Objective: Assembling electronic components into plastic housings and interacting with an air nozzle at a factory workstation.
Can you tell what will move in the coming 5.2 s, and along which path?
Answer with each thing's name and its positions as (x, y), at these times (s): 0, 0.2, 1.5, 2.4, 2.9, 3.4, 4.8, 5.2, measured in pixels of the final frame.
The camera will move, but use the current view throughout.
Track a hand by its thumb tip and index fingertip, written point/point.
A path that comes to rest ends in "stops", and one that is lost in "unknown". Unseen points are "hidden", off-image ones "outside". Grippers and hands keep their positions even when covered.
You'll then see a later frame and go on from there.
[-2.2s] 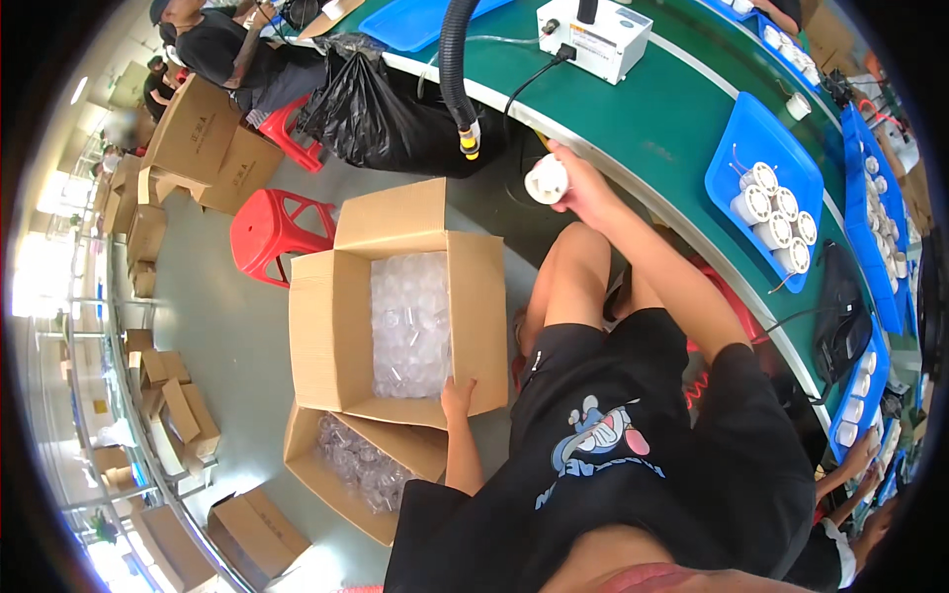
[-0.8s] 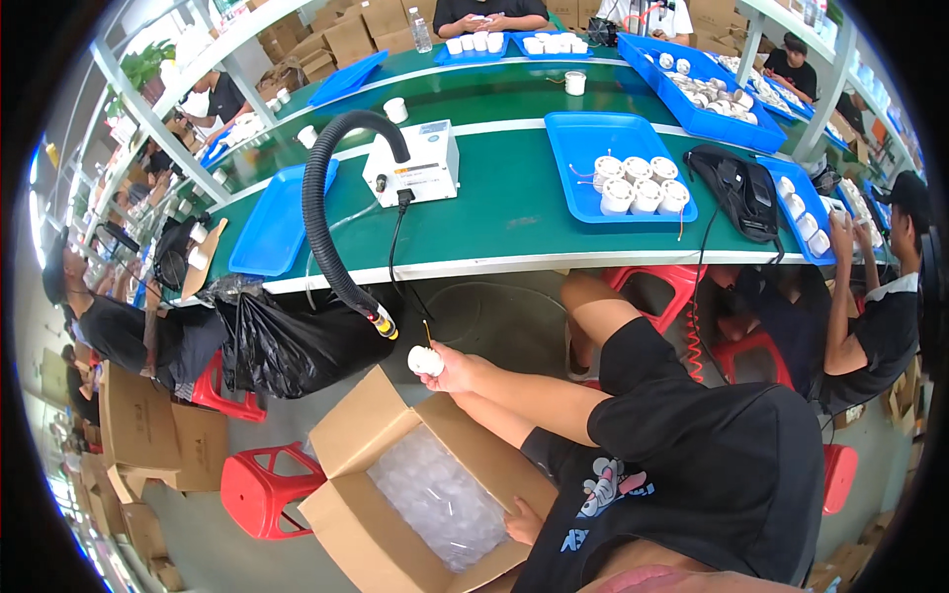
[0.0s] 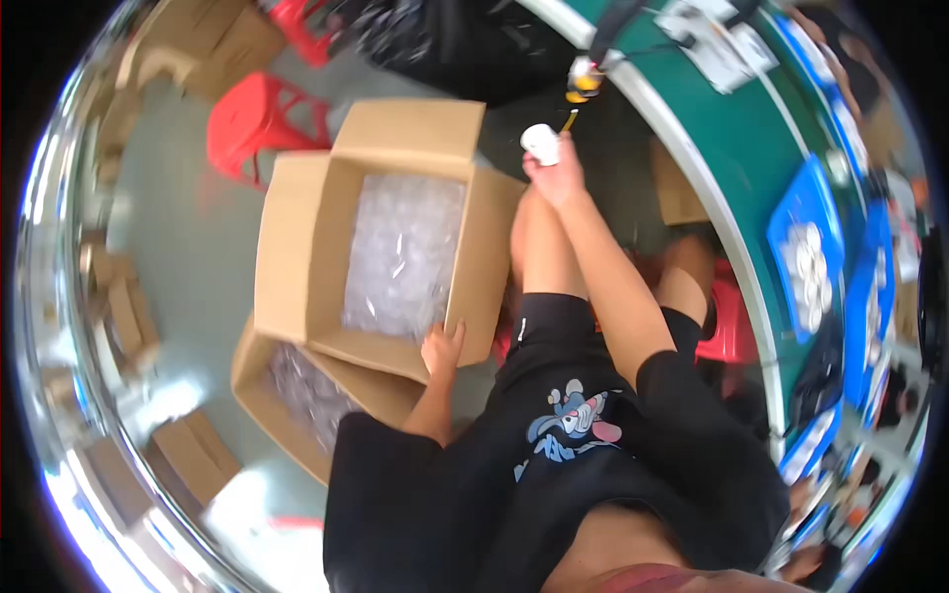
white cylindrical component with wire: (541, 144) (507, 167) (627, 311) (580, 284) (556, 280) (587, 290) (683, 297) (678, 296)
clear plastic housing: hidden hidden hidden (514, 126) (489, 139) (552, 196) (652, 295) (653, 297)
open cardboard box of clear housings: (394, 249) (374, 262) (451, 253) stops
left hand: (464, 322)/(445, 327) (463, 320)/(446, 326) (434, 252)/(413, 248) (539, 124)/(505, 114) (510, 127)/(487, 130) (562, 188)/(561, 193) (662, 328)/(666, 267) (662, 329)/(667, 273)
right hand: (559, 131)/(535, 132) (509, 150)/(516, 142) (642, 304)/(629, 306) (601, 274)/(581, 279) (572, 263)/(555, 276) (605, 275)/(590, 282) (698, 307)/(695, 279) (699, 304)/(688, 274)

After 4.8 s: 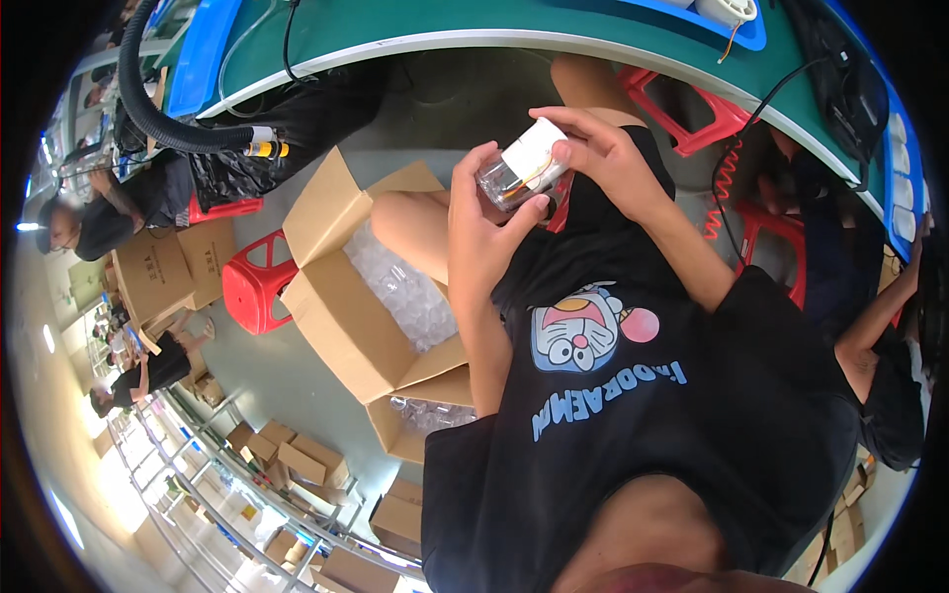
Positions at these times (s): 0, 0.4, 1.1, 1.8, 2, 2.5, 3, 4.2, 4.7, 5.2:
white cylindrical component with wire: (535, 153) (530, 160) (528, 177) (530, 181) (530, 176) (532, 144) (514, 111) hidden hidden hidden
clear plastic housing: (503, 184) (501, 190) (521, 186) (525, 187) (527, 180) (530, 149) (514, 116) hidden hidden hidden
left hand: (548, 200)/(493, 145) (545, 202)/(488, 155) (558, 202)/(495, 155) (564, 204)/(500, 159) (567, 196)/(505, 156) (553, 158)/(505, 133) (482, 107)/(544, 96) (465, 285)/(466, 284) (436, 318)/(433, 321) (424, 294)/(412, 307)
right hand: (558, 146)/(539, 118) (550, 145)/(522, 125) (561, 178)/(528, 130) (558, 201)/(526, 141) (539, 224)/(523, 138) (527, 179)/(528, 121) (611, 82)/(585, 51) outside outside unknown

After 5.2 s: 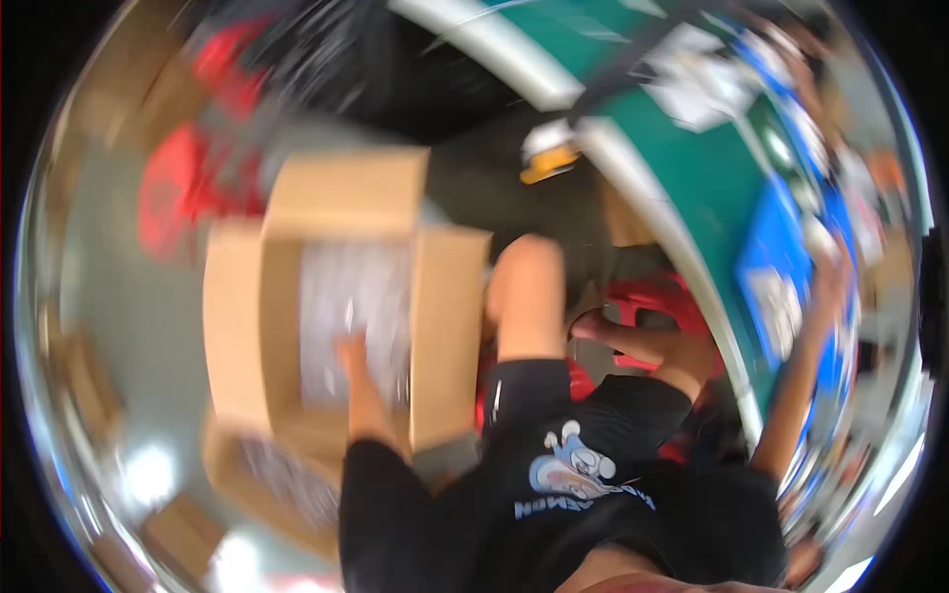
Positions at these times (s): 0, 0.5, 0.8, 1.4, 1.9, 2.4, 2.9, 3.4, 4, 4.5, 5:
white cylindrical component with wire: (805, 323) (814, 362) (901, 355) (632, 392) (637, 398) (509, 158) (614, 370) (555, 263) (594, 320) (687, 385) (685, 392)
clear plastic housing: hidden hidden (337, 333) (513, 226) (492, 137) (451, 385) (451, 184) (476, 341) (503, 338) (656, 341) (659, 364)
left hand: (356, 337)/(332, 339) (419, 243)/(397, 241) (320, 287)/(326, 276) (467, 212)/(483, 211) (475, 134)/(494, 130) (439, 376)/(461, 366) (429, 177)/(451, 175) (459, 322)/(476, 315) (501, 322)/(517, 317) (673, 324)/(653, 320) (670, 358)/(661, 340)
right hand: (821, 251)/(828, 232) (831, 364)/(841, 348) (903, 370)/(907, 341) (646, 374)/(622, 372) (660, 380)/(639, 373) (545, 146)/(523, 143) (623, 353)/(606, 355) (572, 243)/(555, 242) (612, 312)/(602, 303) (670, 395)/(693, 372) (672, 403)/(695, 376)

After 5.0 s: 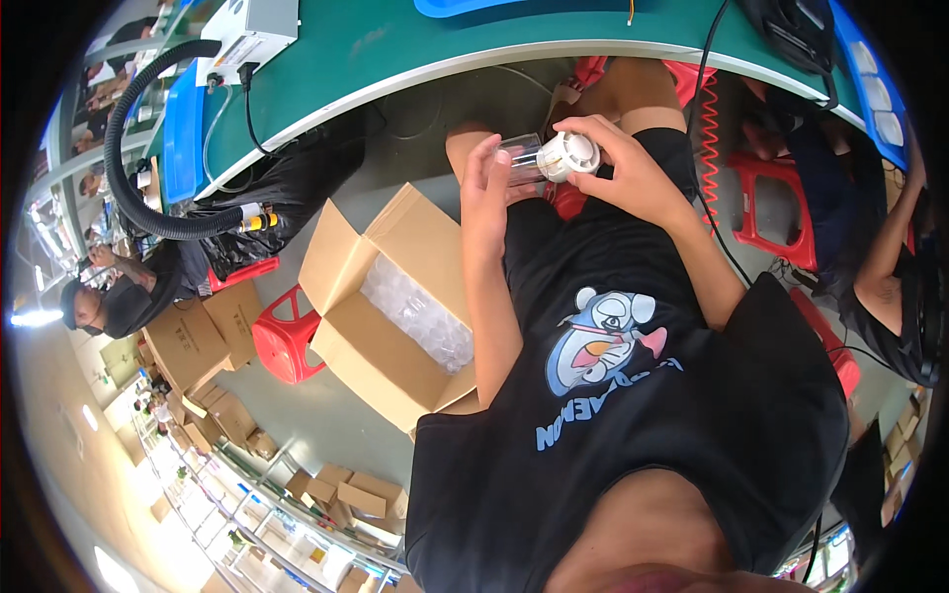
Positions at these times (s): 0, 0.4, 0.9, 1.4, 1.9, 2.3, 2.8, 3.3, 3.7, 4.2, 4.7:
white cylindrical component with wire: (568, 156) (569, 154) (572, 154) (569, 161) (552, 159) (603, 104) (634, 97) (599, 96) (597, 147) (579, 96) (583, 101)
clear plastic housing: (520, 160) (527, 169) (532, 171) (563, 166) (545, 163) (597, 111) (631, 106) (593, 105) (590, 155) (579, 104) (583, 108)
left hand: (503, 152)/(507, 137) (537, 190)/(514, 141) (553, 199)/(527, 142) (579, 202)/(556, 137) (567, 192)/(541, 132) (620, 140)/(578, 75) (658, 140)/(611, 76) (630, 138)/(559, 68) (634, 202)/(549, 115) (592, 116)/(543, 67) (598, 117)/(546, 72)
right hand: (582, 174)/(565, 127) (582, 171)/(568, 125) (602, 163)/(581, 120) (603, 178)/(577, 122) (587, 175)/(558, 123) (625, 127)/(620, 61) (613, 138)/(639, 56) (618, 142)/(612, 51) (635, 179)/(608, 89) (608, 96)/(578, 69) (610, 98)/(576, 85)

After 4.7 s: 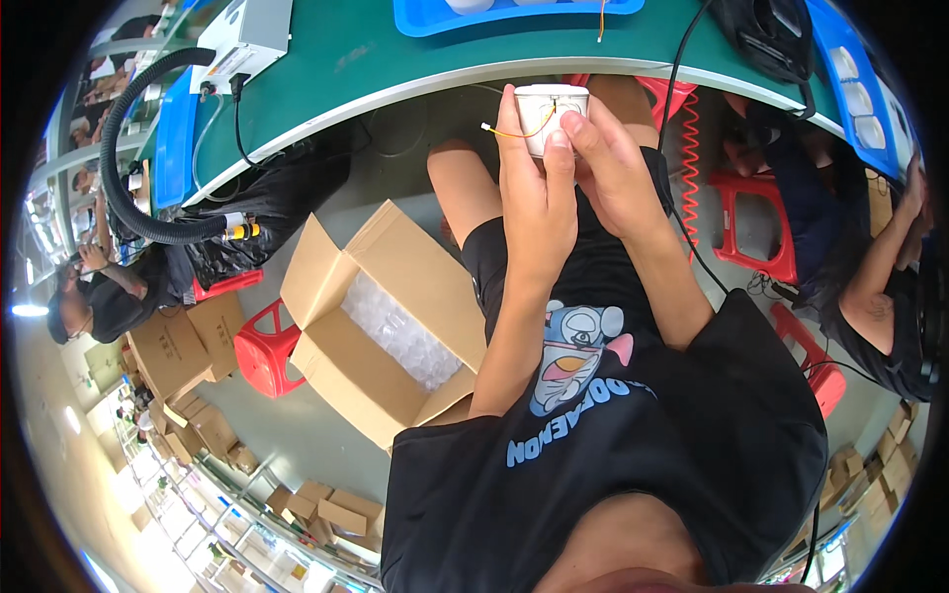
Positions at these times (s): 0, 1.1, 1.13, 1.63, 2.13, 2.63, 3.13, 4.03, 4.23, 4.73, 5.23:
white cylindrical component with wire: (550, 119) (601, 192) (602, 193) (593, 192) (582, 204) (575, 192) (557, 179) (544, 163) (552, 170) (558, 184) (567, 158)
clear plastic housing: (550, 126) (602, 197) (602, 199) (591, 198) (580, 210) (574, 197) (556, 184) (542, 168) (550, 174) (554, 187) (564, 161)
left hand: (563, 134)/(516, 92) (602, 195)/(589, 179) (601, 198)/(588, 180) (595, 207)/(576, 165) (579, 215)/(562, 174) (566, 197)/(552, 159) (502, 157)/(547, 143) (575, 196)/(516, 139) (576, 209)/(524, 143) (536, 194)/(548, 166) (563, 198)/(545, 142)
right hand: (575, 115)/(544, 104) (612, 191)/(597, 196) (610, 189)/(596, 194) (624, 179)/(606, 163) (612, 189)/(591, 170) (586, 230)/(577, 161) (553, 221)/(564, 150) (573, 205)/(566, 133) (586, 170)/(564, 134) (597, 192)/(571, 127) (590, 131)/(564, 133)

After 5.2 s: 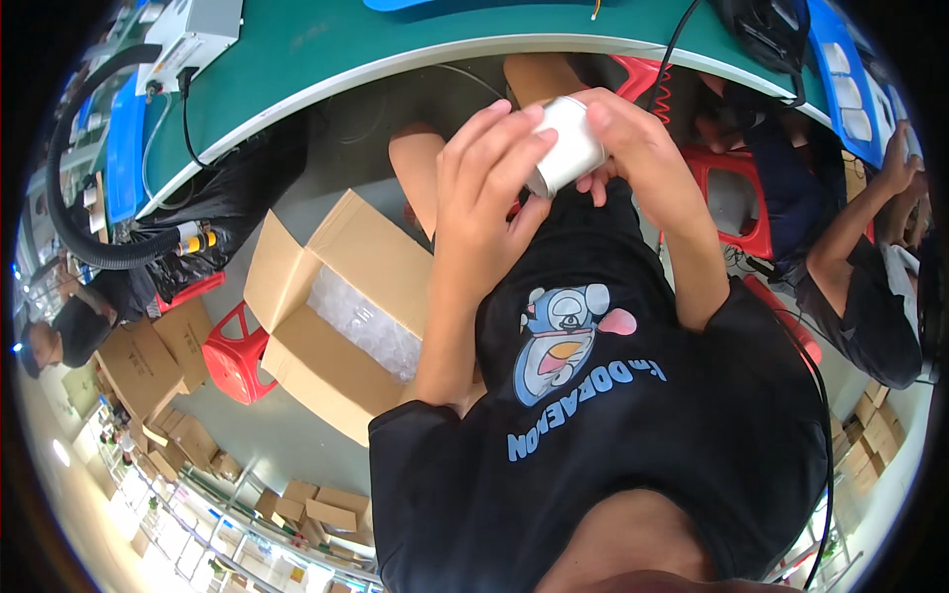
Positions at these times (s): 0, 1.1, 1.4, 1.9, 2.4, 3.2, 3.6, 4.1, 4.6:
white cylindrical component with wire: hidden outside outside outside (384, 68) (397, 142) (537, 138) (308, 172) (384, 204)
clear plastic housing: hidden hidden hidden hidden hidden (332, 295) (284, 182) (405, 272) (370, 284)
left hand: (557, 187)/(545, 128) (362, 3)/(334, 7) (345, 18)/(319, 21) (365, 214)/(360, 209) (394, 286)/(381, 296) (330, 301)/(328, 288) (258, 200)/(275, 171) (378, 283)/(391, 258) (352, 292)/(359, 271)

